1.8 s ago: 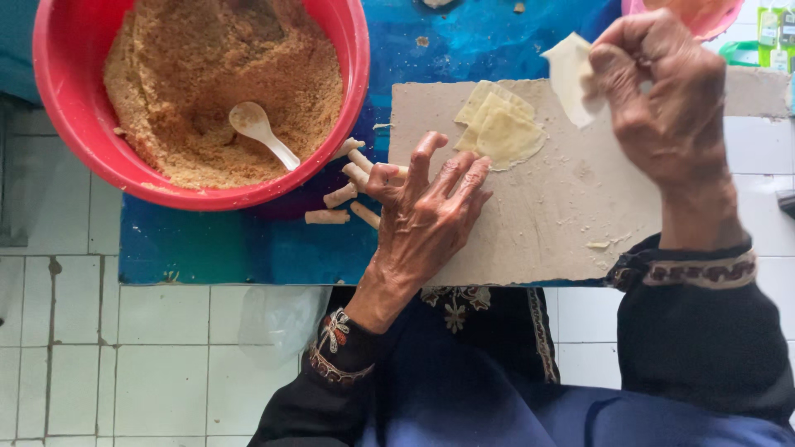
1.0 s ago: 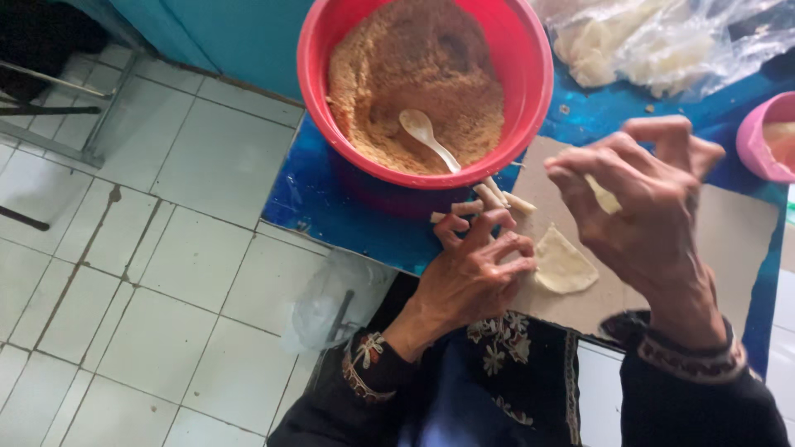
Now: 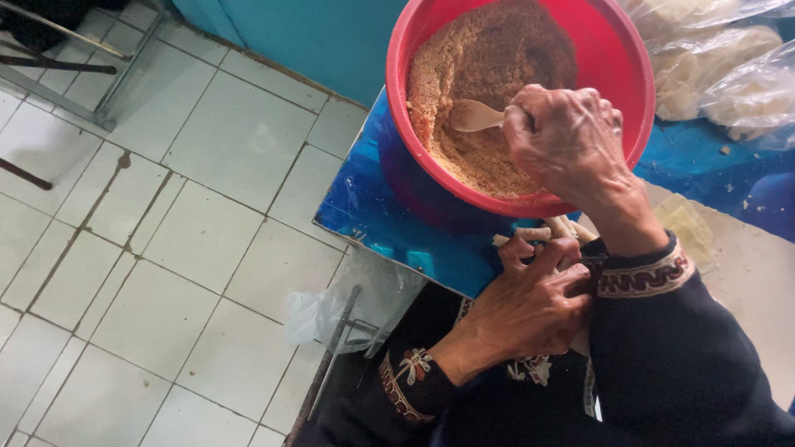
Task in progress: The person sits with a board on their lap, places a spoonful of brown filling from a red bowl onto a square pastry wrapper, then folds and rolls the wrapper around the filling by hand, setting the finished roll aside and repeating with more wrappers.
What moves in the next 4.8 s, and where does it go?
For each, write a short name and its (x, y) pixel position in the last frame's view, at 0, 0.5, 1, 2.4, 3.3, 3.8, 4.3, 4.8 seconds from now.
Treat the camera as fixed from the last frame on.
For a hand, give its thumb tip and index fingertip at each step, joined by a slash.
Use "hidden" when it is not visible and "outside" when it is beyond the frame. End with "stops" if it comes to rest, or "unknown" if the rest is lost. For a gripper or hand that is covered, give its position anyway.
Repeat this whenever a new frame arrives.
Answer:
white plastic spoon: (492, 118) (583, 146) (614, 171) (643, 333) (499, 134) (504, 168) stops
left hand: (564, 330)/(581, 307) (577, 317)/(587, 309) (568, 312)/(582, 306) (563, 311)/(570, 308) (532, 303)/(548, 290) (554, 310)/(566, 311) (547, 306)/(569, 309) (559, 312)/(583, 316)
right hand: (515, 110)/(516, 119) (614, 138)/(613, 141) (654, 171)/(653, 177) (680, 361)/(681, 342) (558, 163)/(573, 129) (647, 328)/(652, 317) (614, 319)/(635, 314) (612, 316)/(631, 301)

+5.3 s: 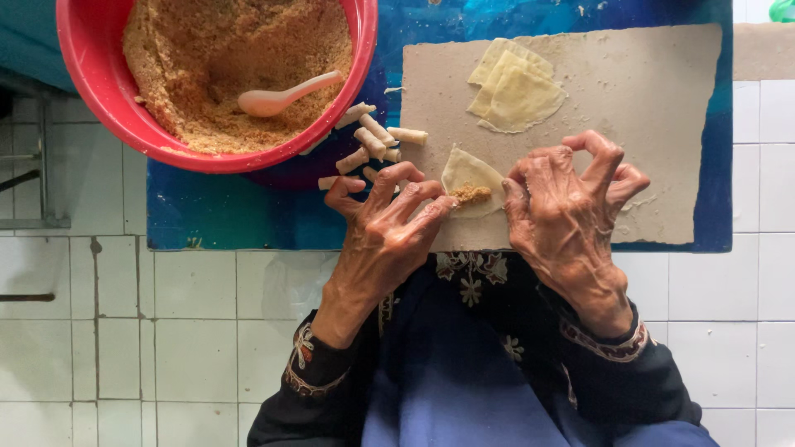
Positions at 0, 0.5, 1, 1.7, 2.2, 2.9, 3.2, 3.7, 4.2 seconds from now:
thin pale pastry wrapper: (471, 185) (466, 178) (465, 177) (465, 171) stops
left hand: (432, 211)/(449, 204) (447, 209)/(461, 202) (462, 220)/(463, 208) (457, 200)/(459, 183) (456, 188)/(460, 174) (460, 193)/(455, 183) (459, 191)/(452, 177) (444, 196)/(456, 177) (445, 188)/(453, 173)
right hand: (510, 184)/(521, 184) (488, 198)/(482, 183) (489, 200)/(478, 190) (484, 193)/(471, 180) (477, 188)/(476, 177) (476, 188)/(472, 175) (475, 188)/(469, 177) (478, 184)/(473, 173) (472, 182)/(469, 163)

